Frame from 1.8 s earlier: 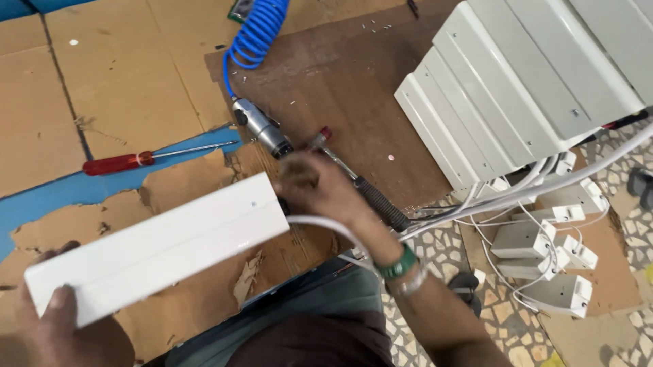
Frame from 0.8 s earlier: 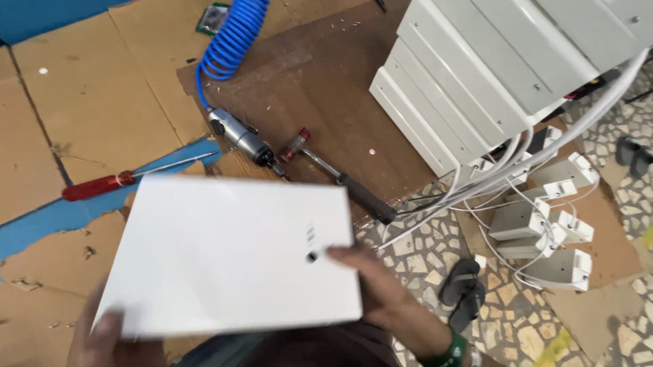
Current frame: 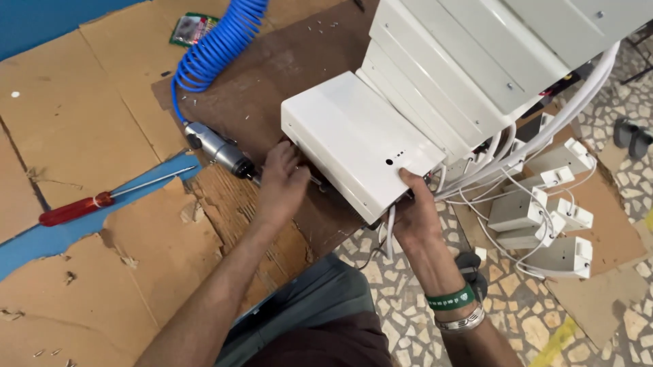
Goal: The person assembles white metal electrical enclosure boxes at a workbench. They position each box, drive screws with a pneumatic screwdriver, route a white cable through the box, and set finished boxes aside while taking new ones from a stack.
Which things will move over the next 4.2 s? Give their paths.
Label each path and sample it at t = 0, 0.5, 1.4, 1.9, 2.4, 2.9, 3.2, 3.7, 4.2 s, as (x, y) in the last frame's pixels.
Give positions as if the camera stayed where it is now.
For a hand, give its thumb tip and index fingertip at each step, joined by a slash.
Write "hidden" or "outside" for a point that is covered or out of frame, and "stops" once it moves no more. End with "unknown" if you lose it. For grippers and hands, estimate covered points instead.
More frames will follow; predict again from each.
white metal enclosure box with cable: (359, 143) (354, 148) (317, 158) (223, 226) (90, 323) outside stops
white metal enclosure box with cable: hidden hidden hidden outside outside outside outside (55, 329) (45, 358)
red-headed mallet with black grip: (314, 181) (306, 206) (281, 217) stops
left hand: (307, 169)/(286, 142) (300, 207)/(303, 171) (320, 206)/(306, 158) outside outside outside outside (79, 361)/outside outside
right hand: (403, 172)/(396, 166) (395, 174)/(388, 173) (333, 229)/(355, 190) (328, 169)/(319, 167) unknown

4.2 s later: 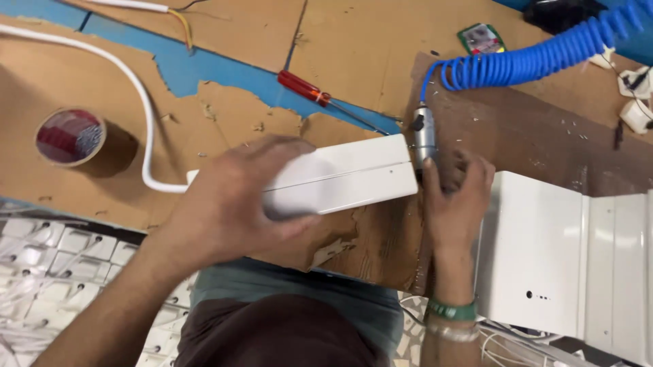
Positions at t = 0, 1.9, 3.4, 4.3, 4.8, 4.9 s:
white metal enclosure box with cable: (311, 178) (320, 177) (311, 184) (302, 189) stops
silver pneumatic screwdriver with blue hose: (424, 138) hidden (549, 275) (541, 136) (496, 127) (490, 125)
small silver screw: hidden (389, 284) (392, 239) (397, 165) (386, 159) (386, 158)
left hand: (304, 210)/(300, 145) (372, 277)/(377, 276) (333, 229)/(298, 149) (394, 201)/(360, 135) stops

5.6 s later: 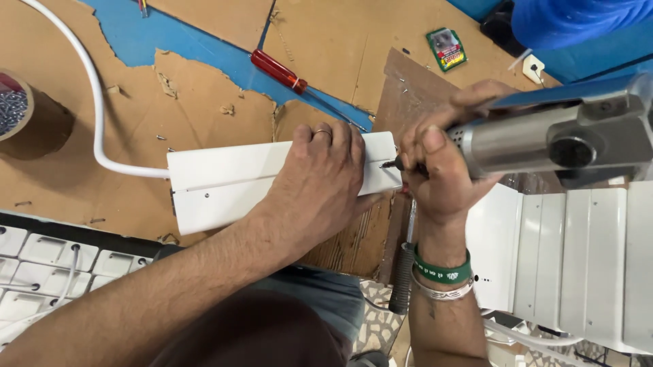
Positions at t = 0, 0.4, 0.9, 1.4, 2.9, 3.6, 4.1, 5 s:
white metal enclosure box with cable: (283, 181) (283, 182) (285, 178) (291, 174) (261, 188) (261, 188) (261, 188) (247, 176)
silver pneumatic screwdriver with blue hose: (525, 138) (526, 136) (513, 123) (536, 109) (421, 281) (401, 252) (345, 198) (309, 205)
small silver screw: (382, 166) (381, 166) (380, 163) hidden (343, 187) (343, 187) hidden hidden
small silver screw: hidden hidden hidden hidden (233, 263) (244, 254) (208, 211) (178, 214)
left hand: (378, 197)/(344, 130) (378, 194)/(342, 131) (378, 194)/(343, 131) (386, 214)/(368, 174) (221, 275)/(233, 259) (228, 269)/(235, 252) (222, 215)/(165, 154) (263, 202)/(224, 150)
right hand: (429, 128)/(460, 105) (423, 128)/(454, 105) (418, 125)/(448, 106) (470, 106)/(512, 79) (451, 268)/(426, 290) (429, 252)/(413, 233) (303, 206)/(338, 135) (255, 204)/(291, 139)

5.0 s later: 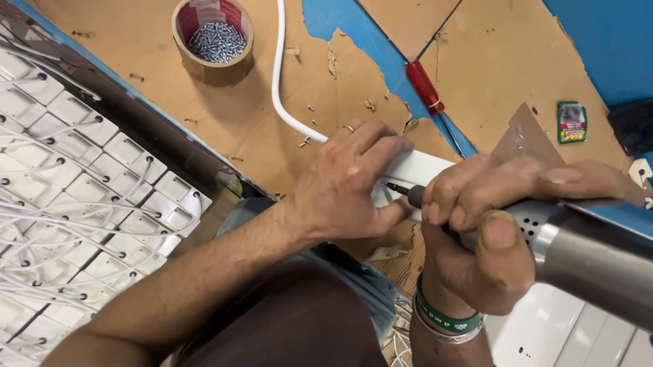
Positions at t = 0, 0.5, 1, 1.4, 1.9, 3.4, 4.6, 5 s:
white metal enclosure box with cable: (420, 175) (417, 180) (415, 178) (412, 176) (412, 178) (410, 178) (447, 193) (437, 188)
silver pneumatic screwdriver with blue hose: (556, 240) (546, 221) (539, 227) (533, 221) (537, 242) (536, 215) (486, 241) (517, 243)
left hand: (406, 202)/(406, 143) (399, 185)/(392, 164) (394, 188)/(396, 159) (395, 187)/(392, 165) (400, 180)/(392, 161) (397, 188)/(392, 161) (351, 204)/(357, 114) (358, 185)/(358, 111)
right hand: (497, 214)/(552, 175) (505, 208)/(554, 149) (486, 207)/(503, 167) (470, 196)/(530, 156) (484, 203)/(558, 172) (472, 180)/(533, 150) (469, 238)/(508, 232) (525, 218)/(536, 205)

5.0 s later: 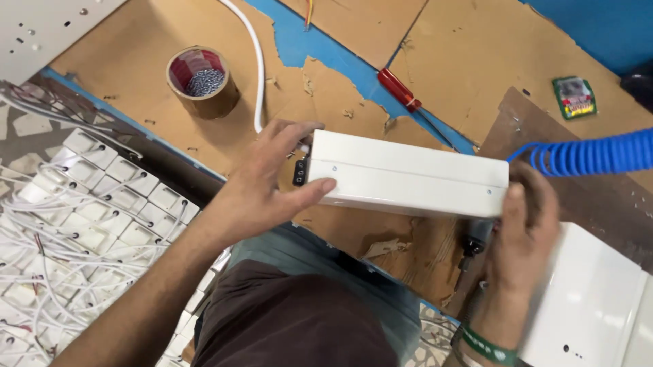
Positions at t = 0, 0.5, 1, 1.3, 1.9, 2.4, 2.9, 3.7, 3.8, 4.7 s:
white metal enclosure box with cable: (406, 175) (400, 219) (410, 207) (418, 167) (427, 170) (424, 167) (417, 161) (426, 166) (422, 165) (422, 158)
red-headed mallet with black grip: hidden (531, 245) (531, 245) (531, 245) (531, 245) (531, 245) (519, 281) (507, 49) (481, 15) (533, 93)
left hand: (327, 187)/(315, 126) (285, 196)/(271, 171) (340, 208)/(344, 148) (332, 145)/(346, 80) (454, 226)/(473, 131) (465, 234)/(469, 151) (503, 252)/(504, 167) (460, 227)/(434, 144) (457, 227)/(433, 145) (476, 225)/(458, 142)
right hand: (513, 187)/(528, 173) (534, 244)/(501, 227) (450, 255)/(467, 240) (442, 228)/(475, 199) (571, 236)/(534, 197) (459, 254)/(506, 252) (486, 272)/(510, 275) (489, 81)/(485, 52) (463, 53)/(449, 23) (497, 94)/(496, 44)

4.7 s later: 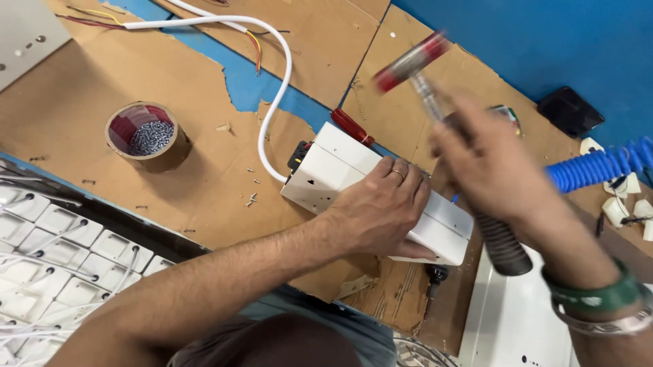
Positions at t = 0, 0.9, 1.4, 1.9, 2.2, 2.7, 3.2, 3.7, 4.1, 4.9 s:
silver pneumatic screwdriver with blue hose: (437, 272) (437, 272) (437, 272) (437, 272) (466, 288) (543, 328) (567, 320) outside outside outside
red-headed mallet with black grip: (459, 143) outside (647, 305) (503, 274) (579, 294) stops
left hand: (431, 258)/(406, 180) (437, 272)/(433, 197) (435, 271)/(433, 195) (298, 162)/(290, 155) (246, 183)/(242, 174) (246, 200)/(243, 200) (257, 217)/(244, 214) (379, 296)/(383, 290) (406, 301)/(411, 295) (415, 303)/(417, 301)
right hand: (432, 140)/(427, 95) (528, 264)/(531, 212) (537, 276)/(556, 235) (445, 273)/(468, 255) (425, 247)/(452, 245) (573, 334)/(551, 298) (521, 329)/(507, 281) (558, 344)/(564, 296) (605, 362)/(622, 327) (605, 366)/(619, 332)

